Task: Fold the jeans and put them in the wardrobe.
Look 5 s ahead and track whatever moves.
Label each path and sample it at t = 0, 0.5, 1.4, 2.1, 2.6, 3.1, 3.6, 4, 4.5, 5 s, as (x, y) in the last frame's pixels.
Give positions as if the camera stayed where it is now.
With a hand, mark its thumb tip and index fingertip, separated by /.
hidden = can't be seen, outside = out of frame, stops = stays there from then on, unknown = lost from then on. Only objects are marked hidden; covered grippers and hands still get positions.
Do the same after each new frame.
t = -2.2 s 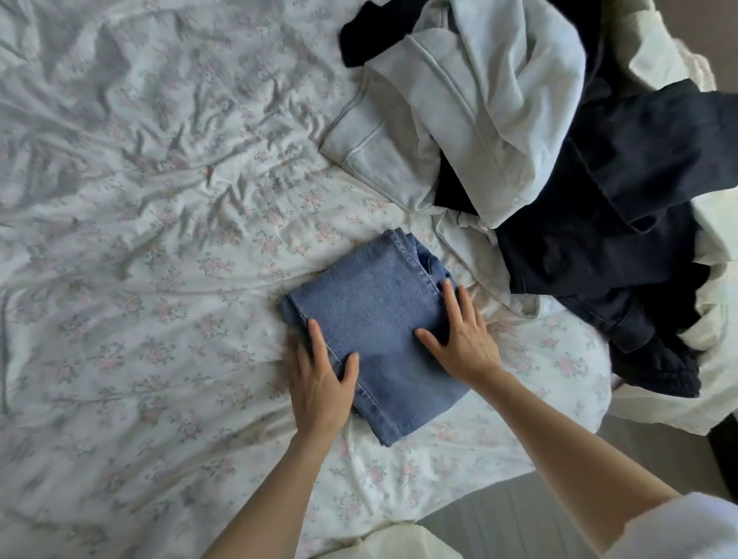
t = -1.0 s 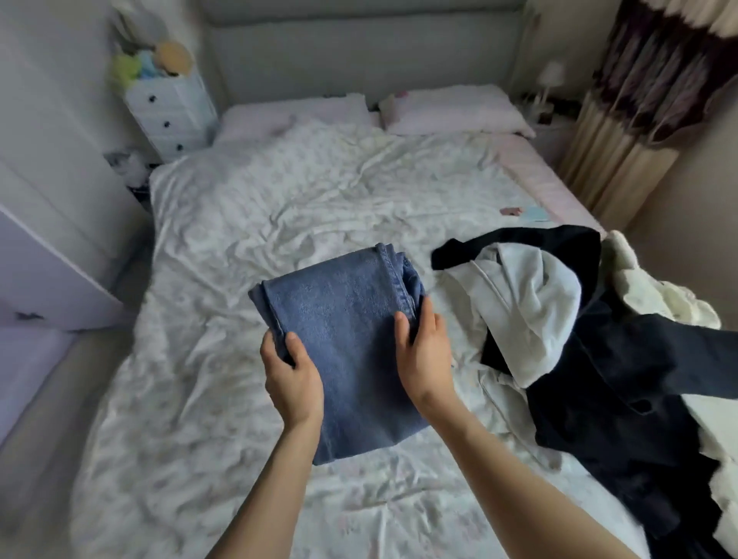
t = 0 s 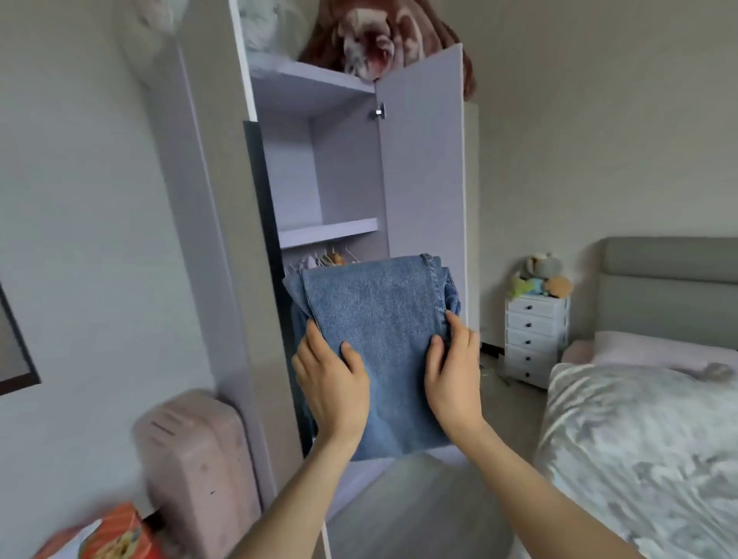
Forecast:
blue jeans: (381, 352) (355, 284) (357, 206) (324, 189) (312, 212) (306, 214) (306, 214) hidden hidden hidden
left hand: (342, 347)/(310, 325) (333, 281)/(310, 263) (340, 203)/(326, 193) (308, 184)/(296, 177) (306, 210)/(298, 213) (301, 192)/(295, 180) (299, 283)/(284, 271) (384, 443)/(371, 458) outside outside
right hand: (436, 337)/(446, 311) (397, 275)/(405, 260) (378, 200)/(383, 191) (335, 178)/(336, 172) (313, 209)/(310, 212) (320, 190)/(316, 184) (308, 268)/(301, 265) (362, 420)/(356, 429) outside outside

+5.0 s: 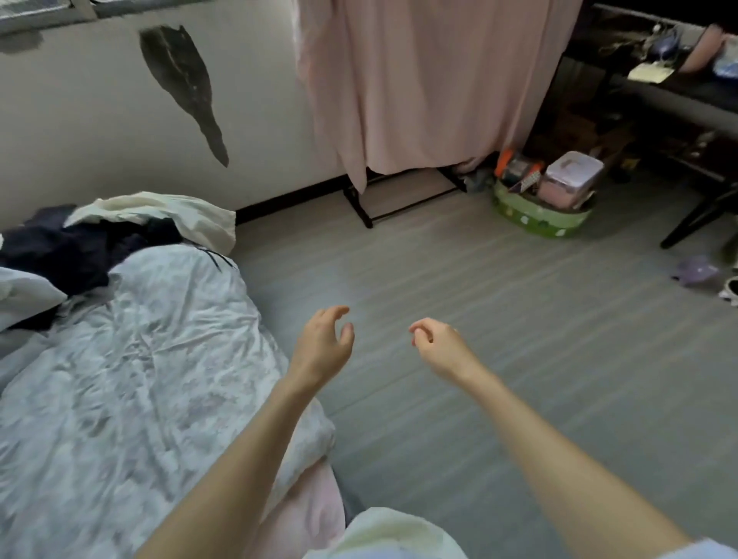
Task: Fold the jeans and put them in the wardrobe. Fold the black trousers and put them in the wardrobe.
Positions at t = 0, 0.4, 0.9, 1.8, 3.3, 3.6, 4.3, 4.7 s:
black trousers: (69, 251) (69, 251) (69, 251) (69, 251) outside outside (87, 189) (84, 274)
left hand: (347, 322)/(346, 305) (300, 239)/(298, 227) (146, 178)/(147, 175) (57, 211)/(10, 213) outside outside outside outside
right hand: (416, 330)/(408, 331) (359, 241)/(351, 245) (185, 158)/(183, 170) (73, 198)/(70, 199) outside outside (6, 96)/(4, 104) (94, 209)/(86, 212)

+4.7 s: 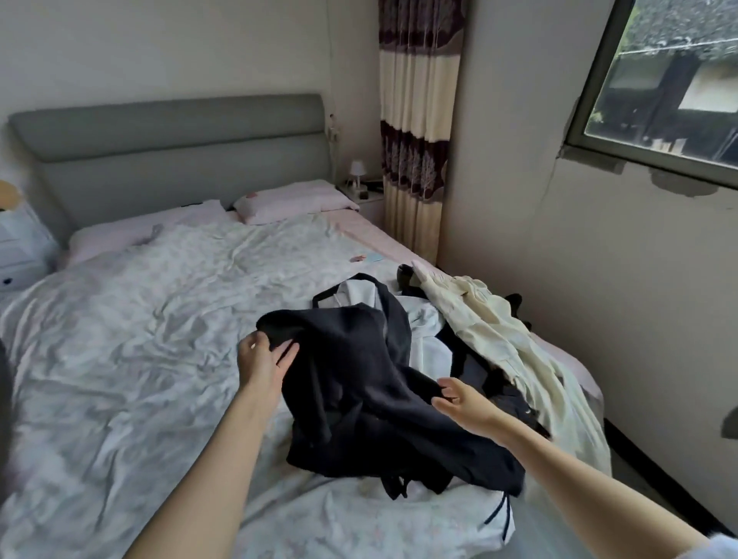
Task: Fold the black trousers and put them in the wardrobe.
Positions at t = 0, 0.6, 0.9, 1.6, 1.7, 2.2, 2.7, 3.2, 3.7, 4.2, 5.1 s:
black trousers: (375, 398) (381, 413) (381, 413) (454, 359) (466, 325) (491, 267) (526, 481) hidden hidden hidden hidden
left hand: (269, 332)/(269, 328) (429, 452)/(435, 408) (479, 440)/(478, 409) (484, 285)/(483, 282) (496, 248)/(493, 245) (545, 142)/(506, 150) (577, 364)/(522, 373) unknown
right hand: (431, 399)/(436, 381) (485, 456)/(509, 445) (507, 482)/(518, 483) (528, 289)/(490, 305) (536, 232)/(493, 258) (548, 113)/(544, 114) outside unknown

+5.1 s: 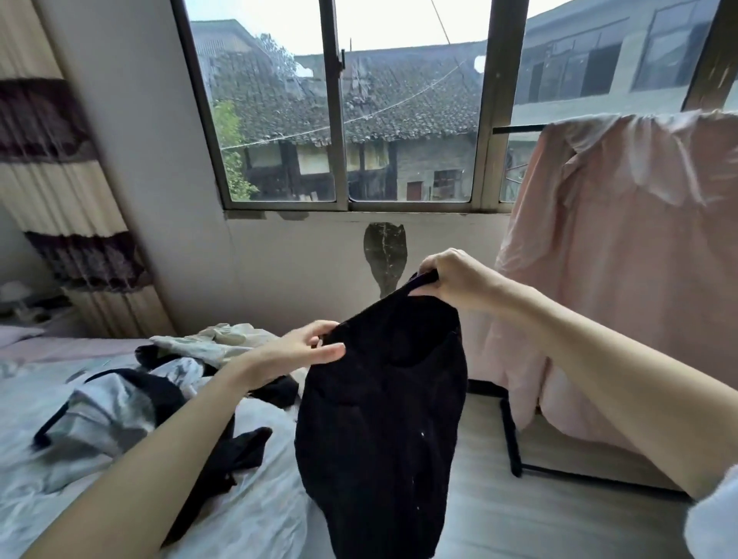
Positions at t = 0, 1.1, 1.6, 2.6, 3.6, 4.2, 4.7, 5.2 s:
black trousers: (386, 421) (493, 430) (465, 421) (447, 446) (419, 394) (363, 415) (347, 412) (340, 357)
left hand: (352, 345)/(352, 326) (412, 322)/(403, 320) (448, 332)/(448, 335) (479, 316)/(465, 329) (410, 284)/(422, 285) (318, 277)/(324, 280) (321, 322)/(251, 272) (270, 263)/(250, 269)
right hand: (407, 290)/(417, 289) (602, 320)/(616, 330) (505, 320)/(510, 325) (506, 302)/(469, 318) (474, 296)/(488, 265) (400, 363)/(393, 270) (348, 298)/(348, 297) (312, 244)/(310, 223)

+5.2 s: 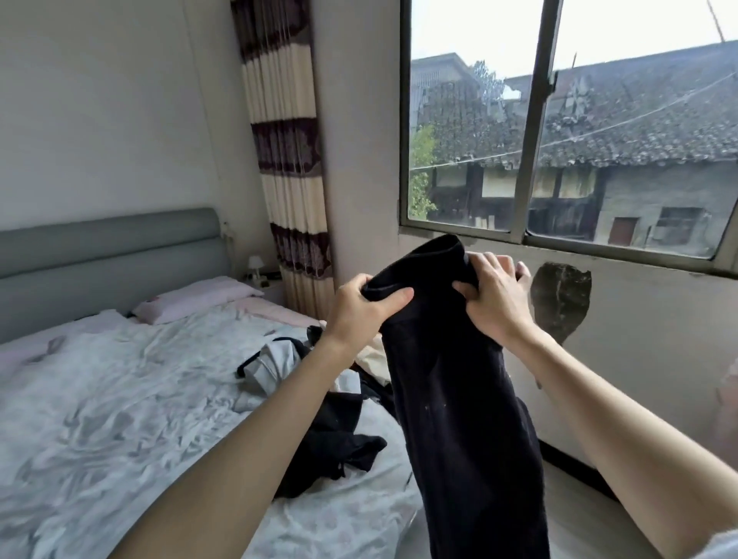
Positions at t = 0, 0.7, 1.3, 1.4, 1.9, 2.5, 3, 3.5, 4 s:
black trousers: (461, 403) (151, 441) (151, 441) (151, 441) (151, 441) (248, 477) (241, 486) (217, 508) (201, 506)
left hand: (411, 292)/(393, 293) (40, 363)/(9, 367) (160, 471)/(156, 459) (179, 486)/(176, 471) outside/(275, 530) (295, 508)/(299, 501) (299, 505)/(305, 483) outside (199, 534)/(204, 542)
right hand: (460, 279)/(464, 257) (138, 334)/(131, 317) (204, 463)/(201, 456) (208, 484)/(206, 475) (292, 548)/(292, 528) (360, 541)/(360, 540) (363, 518)/(364, 519) outside outside/(236, 556)

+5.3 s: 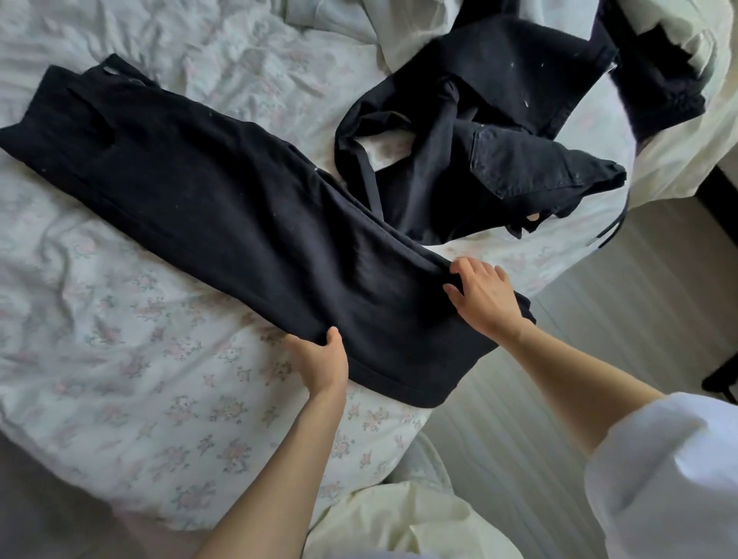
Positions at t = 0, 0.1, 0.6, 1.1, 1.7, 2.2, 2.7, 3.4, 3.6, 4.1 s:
black trousers: (271, 231) (274, 233) (275, 244) (266, 242) (268, 238) (268, 238) (268, 238) (251, 215) (289, 232) (357, 288)
left hand: (329, 327)/(303, 330) (331, 329)/(307, 330) (370, 353)/(377, 359) (435, 392)/(435, 386) (358, 354)/(351, 319) (237, 269)/(223, 239) (122, 186)/(67, 184) (105, 137)/(91, 106) (154, 210)/(174, 167) (266, 319)/(285, 306)
right hand: (448, 285)/(455, 271) (450, 288)/(459, 277) (467, 278)/(479, 289) (491, 332)/(496, 334) (421, 336)/(397, 300) (299, 263)/(280, 234) (180, 162)/(161, 133) outside/(130, 42) outside/(142, 59) (366, 226)/(351, 221)

